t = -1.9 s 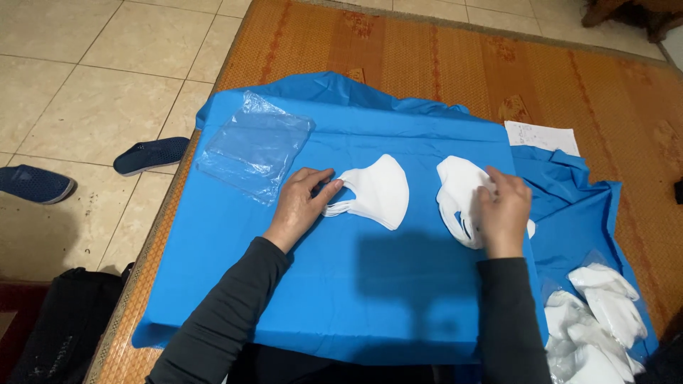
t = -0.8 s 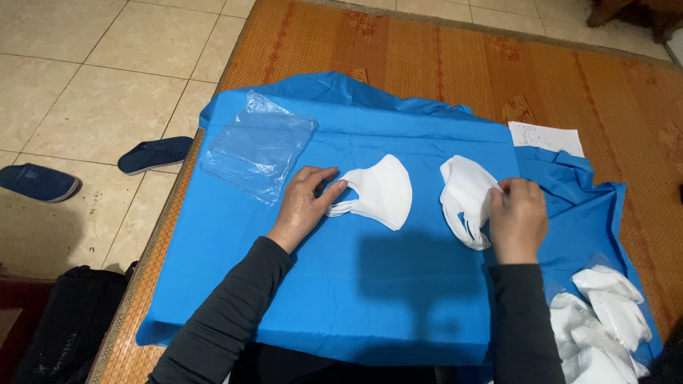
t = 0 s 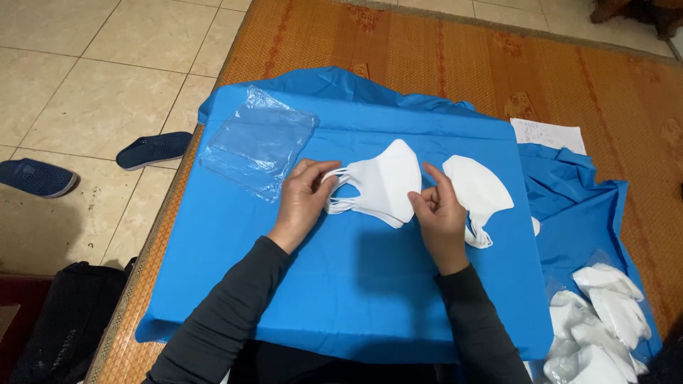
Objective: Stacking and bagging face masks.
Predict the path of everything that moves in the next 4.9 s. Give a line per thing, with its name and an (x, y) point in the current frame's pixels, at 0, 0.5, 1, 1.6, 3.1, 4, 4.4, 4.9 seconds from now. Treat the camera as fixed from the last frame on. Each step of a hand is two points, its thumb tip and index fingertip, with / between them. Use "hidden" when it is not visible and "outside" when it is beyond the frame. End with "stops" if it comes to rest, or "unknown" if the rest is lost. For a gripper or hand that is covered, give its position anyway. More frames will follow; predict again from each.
white face mask: (478, 187) (478, 187) (478, 187) (469, 183) (388, 174) (382, 187) stops
left hand: (337, 180)/(340, 163) (337, 193)/(343, 176) (344, 192)/(341, 172) (343, 179)/(336, 169) (340, 180)/(335, 149) (336, 190)/(344, 174) (343, 190)/(340, 168) (340, 174)/(335, 163)
right hand: (415, 193)/(428, 166) (407, 196)/(402, 178) (412, 194)/(408, 183) (482, 201)/(508, 169) (418, 185)/(429, 161) (408, 192)/(399, 182) (428, 185)/(425, 172) (480, 203)/(508, 173)

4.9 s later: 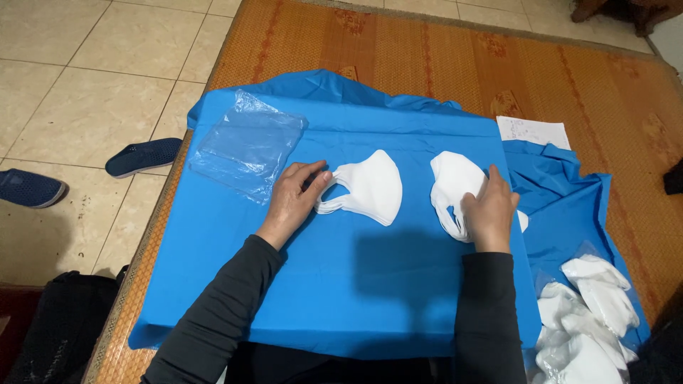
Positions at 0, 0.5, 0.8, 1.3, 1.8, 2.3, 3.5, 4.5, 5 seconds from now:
white face mask: (459, 178) (457, 176) (458, 180) (396, 171) (373, 181) (372, 187) (374, 187) hidden hidden
white face mask: hidden hidden hidden (465, 181) (465, 181) (465, 181) (456, 179) (380, 172) (374, 184)
left hand: (329, 175)/(324, 164) (330, 175)/(325, 165) (334, 178)/(326, 165) (346, 206)/(338, 155) (331, 186)/(334, 165) (328, 195)/(335, 174) (334, 182)/(327, 165) (326, 180)/(323, 152) (332, 193)/(333, 171)
right hand: (469, 199)/(494, 168) (469, 198)/(485, 165) (480, 191)/(485, 178) (427, 188)/(426, 174) (400, 193)/(404, 166) (397, 195)/(388, 181) (473, 197)/(482, 167) (411, 187)/(423, 157) (400, 195)/(395, 174)

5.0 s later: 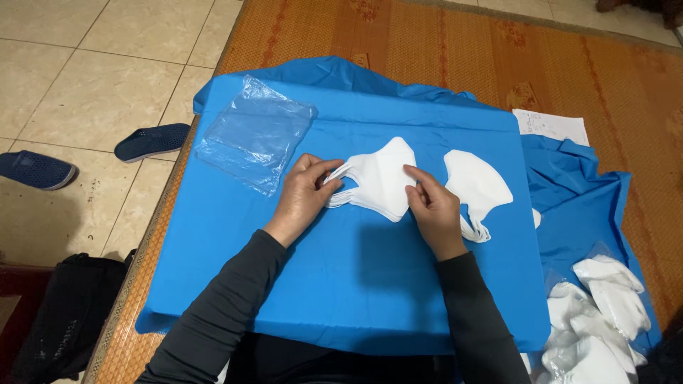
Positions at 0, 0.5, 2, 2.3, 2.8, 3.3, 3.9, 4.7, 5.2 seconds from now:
white face mask: (478, 181) (478, 181) (471, 176) (472, 168) (402, 164) (391, 166) (382, 177) stops
left hand: (340, 185)/(342, 162) (331, 182)/(344, 164) (336, 164)/(329, 150) (339, 169)/(333, 149) (350, 183)/(343, 143) (338, 171)/(336, 141) (337, 184)/(343, 162) (338, 180)/(339, 160) (339, 168)/(333, 155)
right hand: (410, 189)/(406, 167) (408, 190)/(396, 177) (488, 189)/(497, 169) (504, 171)/(506, 165) (433, 179)/(439, 158) (422, 182)/(432, 152) (407, 186)/(399, 168) (419, 181)/(413, 164) (482, 192)/(504, 164)

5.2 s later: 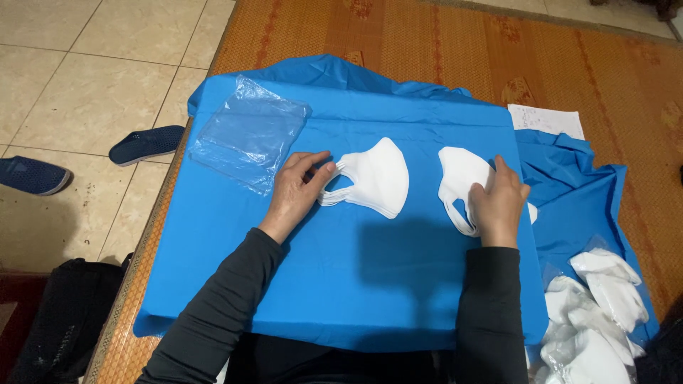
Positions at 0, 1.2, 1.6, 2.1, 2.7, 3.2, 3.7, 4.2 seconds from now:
white face mask: (465, 174) (463, 170) (463, 172) (399, 172) (378, 170) stops
left hand: (334, 167)/(328, 155) (334, 167)/(328, 155) (334, 167)/(328, 154) (346, 192)/(342, 140) (338, 178)/(337, 155) (329, 179)/(341, 162) (340, 178)/(331, 149) (332, 165)/(325, 147)
right hand: (478, 189)/(499, 160) (475, 190)/(495, 159) (478, 190)/(493, 165) (442, 179)/(439, 183) (407, 179)/(407, 157) (404, 185)/(395, 171) (453, 174)/(451, 161) (482, 193)/(501, 159)

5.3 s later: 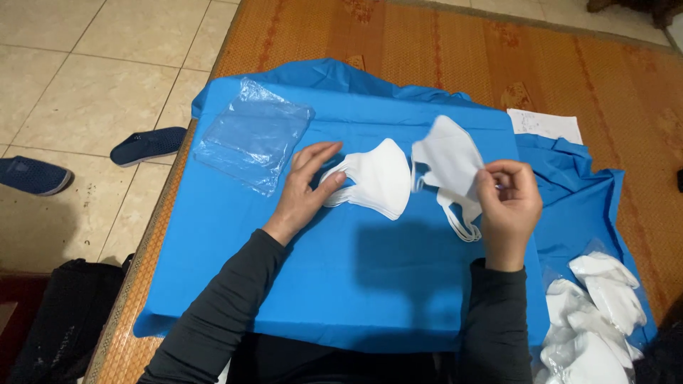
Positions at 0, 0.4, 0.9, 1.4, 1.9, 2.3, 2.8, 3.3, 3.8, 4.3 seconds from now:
white face mask: (449, 156) (388, 162) (381, 172) (379, 177) (382, 177) (382, 177) (382, 177) (382, 177) hidden hidden
white face mask: (463, 203) (463, 203) (463, 203) (463, 203) (463, 203) (463, 203) (466, 176) (465, 183) (392, 173) (382, 173)
left hand: (345, 177)/(341, 144) (341, 175)/(337, 144) (339, 180)/(339, 158) (327, 180)/(340, 165) (341, 179)/(336, 158) (330, 160)/(332, 152) (330, 159)/(332, 153) (337, 166)/(335, 151) (354, 191)/(344, 146) (339, 176)/(340, 157)
right hand: (485, 172)/(490, 168) (423, 176)/(432, 147) (410, 180)/(401, 162) (409, 188)/(393, 174) (429, 181)/(423, 161) (476, 197)/(493, 165) (475, 198)/(494, 165) (491, 188)/(488, 179) (427, 185)/(429, 160) (409, 182)/(415, 155)

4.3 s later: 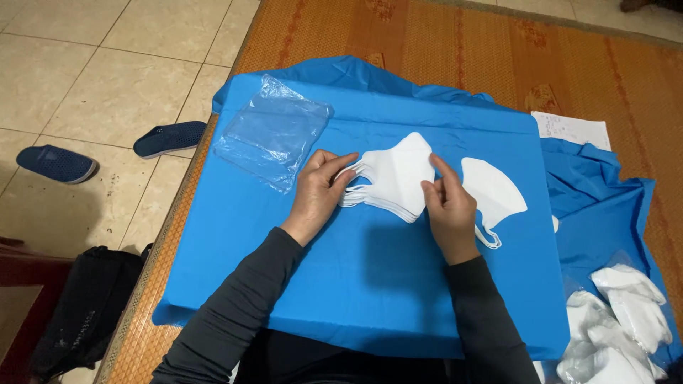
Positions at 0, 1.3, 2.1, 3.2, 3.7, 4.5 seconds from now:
white face mask: (493, 190) (482, 185) (484, 186) (402, 169) stops
right hand: (427, 183)/(434, 157) (496, 195)/(505, 169) (510, 195)/(516, 185) (428, 183)/(437, 158) (423, 187)/(420, 167) (502, 190)/(506, 168)

